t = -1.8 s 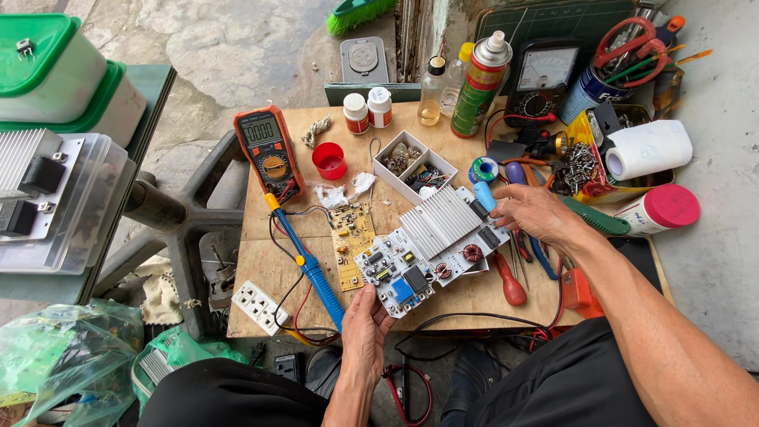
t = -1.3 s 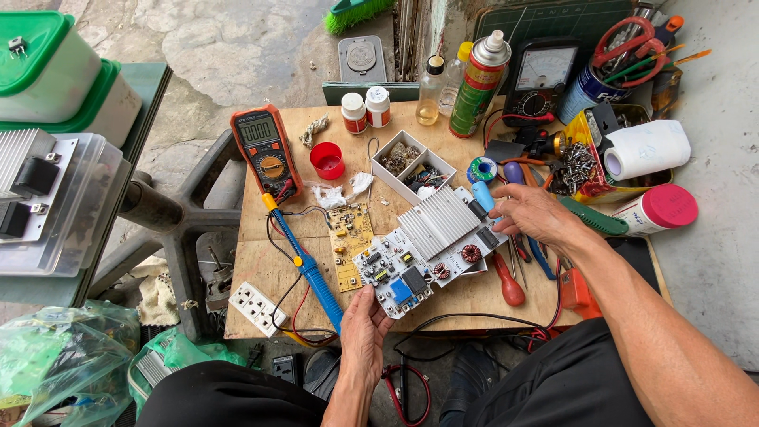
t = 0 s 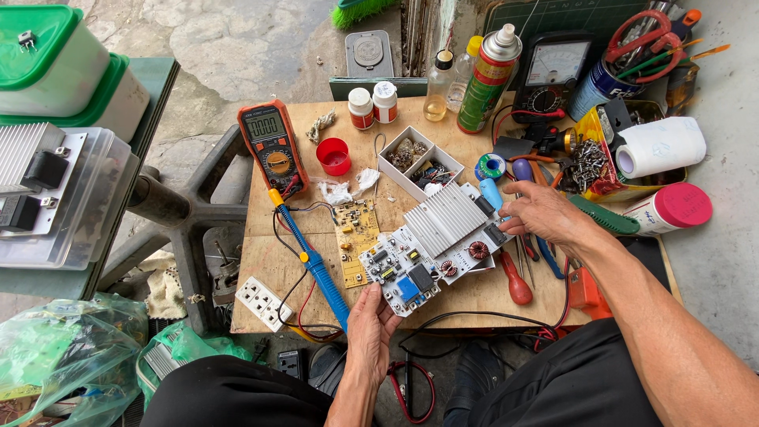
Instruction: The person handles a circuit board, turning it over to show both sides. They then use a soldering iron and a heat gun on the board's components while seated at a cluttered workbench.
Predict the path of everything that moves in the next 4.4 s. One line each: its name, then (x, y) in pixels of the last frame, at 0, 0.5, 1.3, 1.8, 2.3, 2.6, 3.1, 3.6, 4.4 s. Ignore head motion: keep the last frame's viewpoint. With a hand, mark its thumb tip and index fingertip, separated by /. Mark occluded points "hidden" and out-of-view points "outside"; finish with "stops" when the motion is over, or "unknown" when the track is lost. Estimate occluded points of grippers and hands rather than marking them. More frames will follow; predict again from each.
large circuit board with heatsink and green underside: (436, 247) (436, 247) (434, 248) (431, 245) (432, 245) (430, 244) (508, 264) (540, 275) (527, 270)
left hand: (375, 290)/(385, 283) (375, 291)/(385, 284) (378, 290)/(387, 289) (377, 288)/(391, 289) (375, 289)/(398, 285) (404, 294)/(392, 285) (471, 339)/(469, 309) (490, 373)/(487, 358) (482, 366)/(483, 351)
right hand: (504, 214)/(503, 196) (504, 213)/(502, 196) (499, 218)/(493, 201) (437, 327)/(416, 316) (471, 291)/(466, 279) (476, 269)/(500, 263) (552, 250)/(496, 254) (545, 248)/(491, 229) (532, 252)/(482, 237)

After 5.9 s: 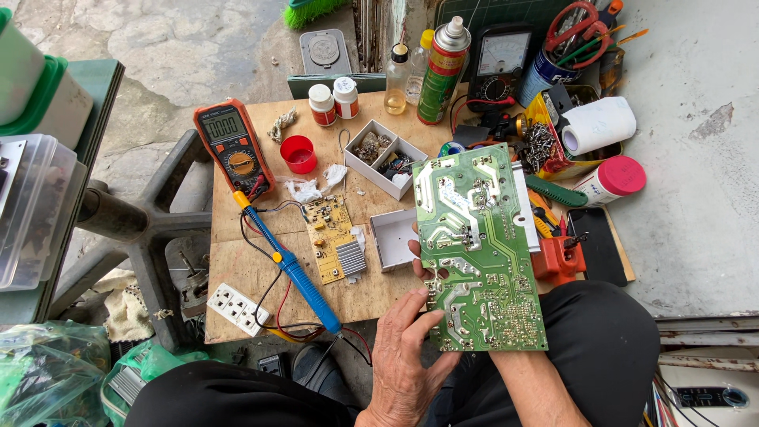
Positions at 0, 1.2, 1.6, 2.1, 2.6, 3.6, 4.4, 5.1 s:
large circuit board with heatsink and green underside: (478, 247) (411, 243) (406, 247) (406, 249) (407, 249) (407, 247) (394, 240) (397, 241)
left hand: (460, 345)/(437, 319) (399, 299)/(386, 278) (388, 299)/(380, 283) (372, 303)/(381, 294) (377, 304)/(379, 292) (383, 289)/(390, 282) (400, 291)/(397, 283) (402, 289)/(401, 278)
right hand: (479, 236)/(424, 238) (455, 237)/(451, 227) (438, 245)/(435, 235) (444, 290)/(445, 277) (426, 301)/(437, 284) (427, 298)/(432, 279) (434, 277)/(445, 259) (446, 288)/(455, 268)

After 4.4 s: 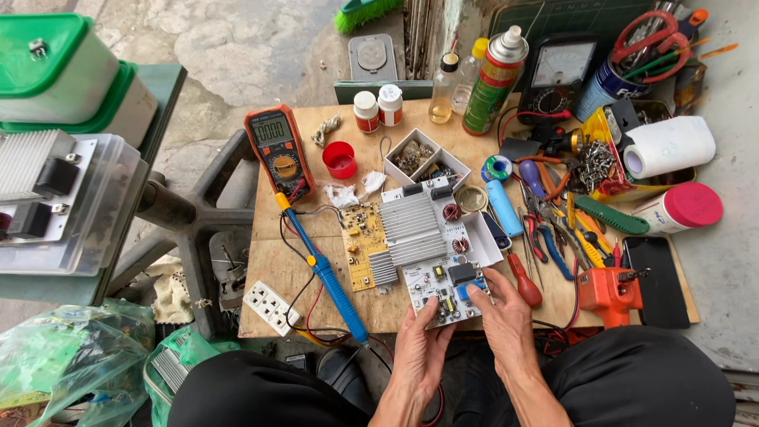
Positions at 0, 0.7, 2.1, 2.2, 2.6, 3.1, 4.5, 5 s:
large circuit board with heatsink and green underside: (432, 251) (434, 252) (432, 254) (434, 254) (434, 253) (435, 250) (455, 232) (455, 238)
left hand: (435, 305)/(431, 295) (437, 303)/(437, 291) (437, 305)/(437, 298) (437, 305)/(438, 299) (435, 306)/(434, 296) (454, 302)/(448, 301) (392, 282)/(409, 252) (409, 313)/(402, 261)
right hand: (472, 294)/(484, 275) (484, 306)/(494, 286) (545, 292)/(535, 265) (607, 284)/(595, 256) (546, 292)/(540, 268) (522, 254)/(508, 242) (503, 249)/(499, 244) (490, 265)/(502, 260)

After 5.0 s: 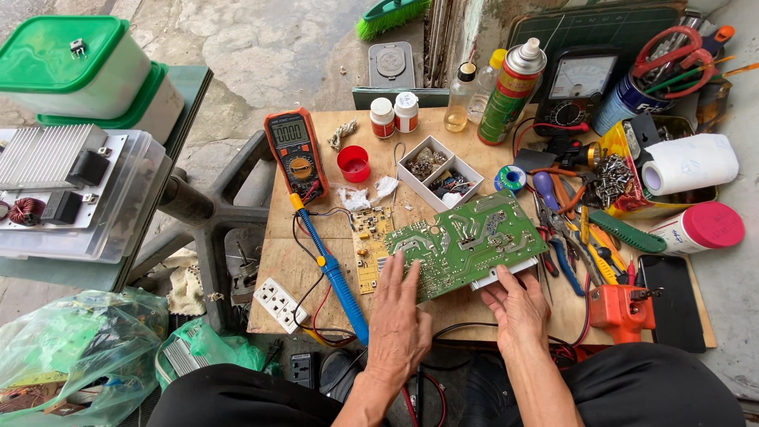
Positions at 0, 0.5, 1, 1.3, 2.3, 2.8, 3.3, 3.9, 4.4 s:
orange soldering gun: (620, 310) (620, 310) (620, 310) (620, 310) (620, 310) (620, 310) (620, 310) (653, 309) outside
left hand: (416, 318)/(412, 266) (418, 273)/(408, 260) (417, 273)/(406, 257) (416, 270)/(410, 253) (437, 292)/(425, 278) (462, 292)/(462, 290) (463, 295)/(457, 298) (461, 297)/(452, 295) (449, 299)/(418, 294)
right hand: (501, 275)/(514, 271) (502, 276)/(513, 269) (501, 276)/(515, 269) (501, 276)/(517, 271) (487, 240)/(487, 235) (520, 238)/(546, 216) (664, 374)/(675, 367) (655, 344)/(619, 350) outside

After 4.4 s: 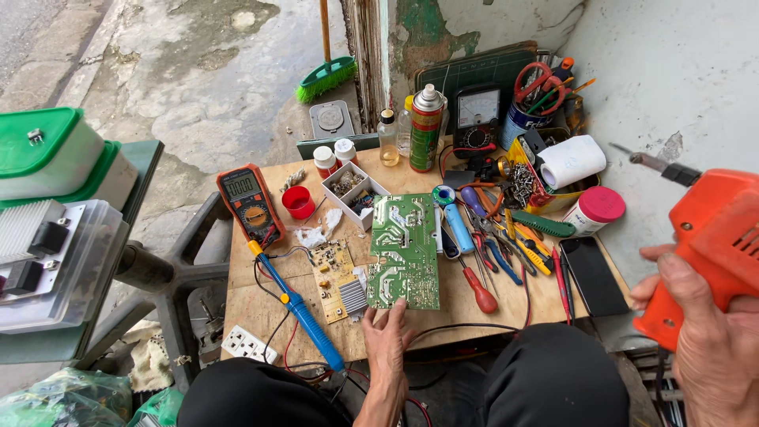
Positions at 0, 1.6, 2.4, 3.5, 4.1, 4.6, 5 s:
orange soldering gun: (715, 243) (461, 259) hidden (587, 221) (553, 163) (485, 223) (465, 240)
blue and yellow desoldering pump: (293, 301) (293, 301) (293, 301) (293, 301) (403, 316) (395, 322) (407, 324)
left hand: (399, 307)/(376, 313) (353, 225)/(383, 233) (355, 226)/(348, 215) (308, 307)/(297, 318) (409, 347)/(391, 314) (424, 345)/(378, 336) (444, 344)/(408, 333)
right hand: (669, 258)/(659, 253) (467, 296)/(463, 302) unknown

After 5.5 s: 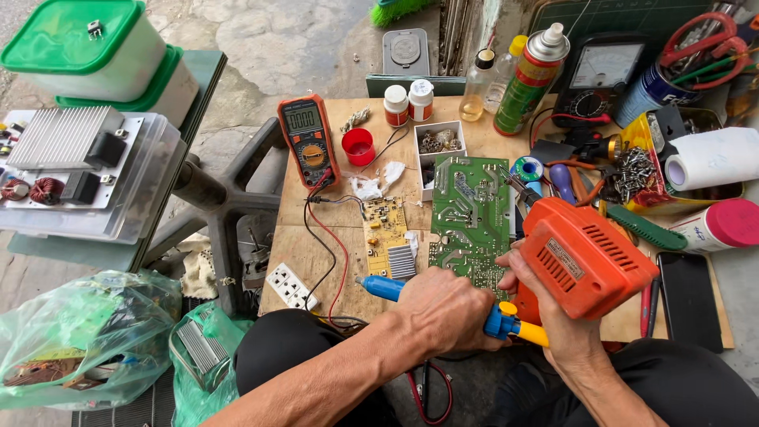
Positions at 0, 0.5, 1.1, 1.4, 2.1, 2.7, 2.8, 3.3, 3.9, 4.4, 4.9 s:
orange soldering gun: (581, 257) (662, 266) (668, 312) (663, 182) (482, 104) (483, 106) (483, 105) (486, 113) (629, 319) (578, 342) (564, 339)
blue and yellow desoldering pump: (468, 310) (476, 317) (270, 200) (197, 164) (226, 163) (226, 168) (225, 169) (223, 168) (301, 229) (377, 209) (414, 196)
left hand: (510, 351)/(471, 322) (494, 352)/(451, 330) (275, 193)/(307, 193) (192, 143)/(229, 136) (229, 155)/(266, 156) (227, 160)/(265, 161) (226, 159)/(263, 160) (222, 154)/(257, 158) (339, 222)/(315, 205) (405, 214)/(392, 195) (457, 191)/(433, 193)
right hand: (515, 263)/(511, 273) (579, 264)/(578, 267) (594, 306)/(593, 310) (596, 208)/(605, 227) (466, 144)/(473, 160) (466, 145)/(471, 157) (465, 144)/(470, 157) (466, 147)/(470, 152) (570, 326)/(620, 272) (536, 358)/(536, 370) (525, 357)/(525, 365)

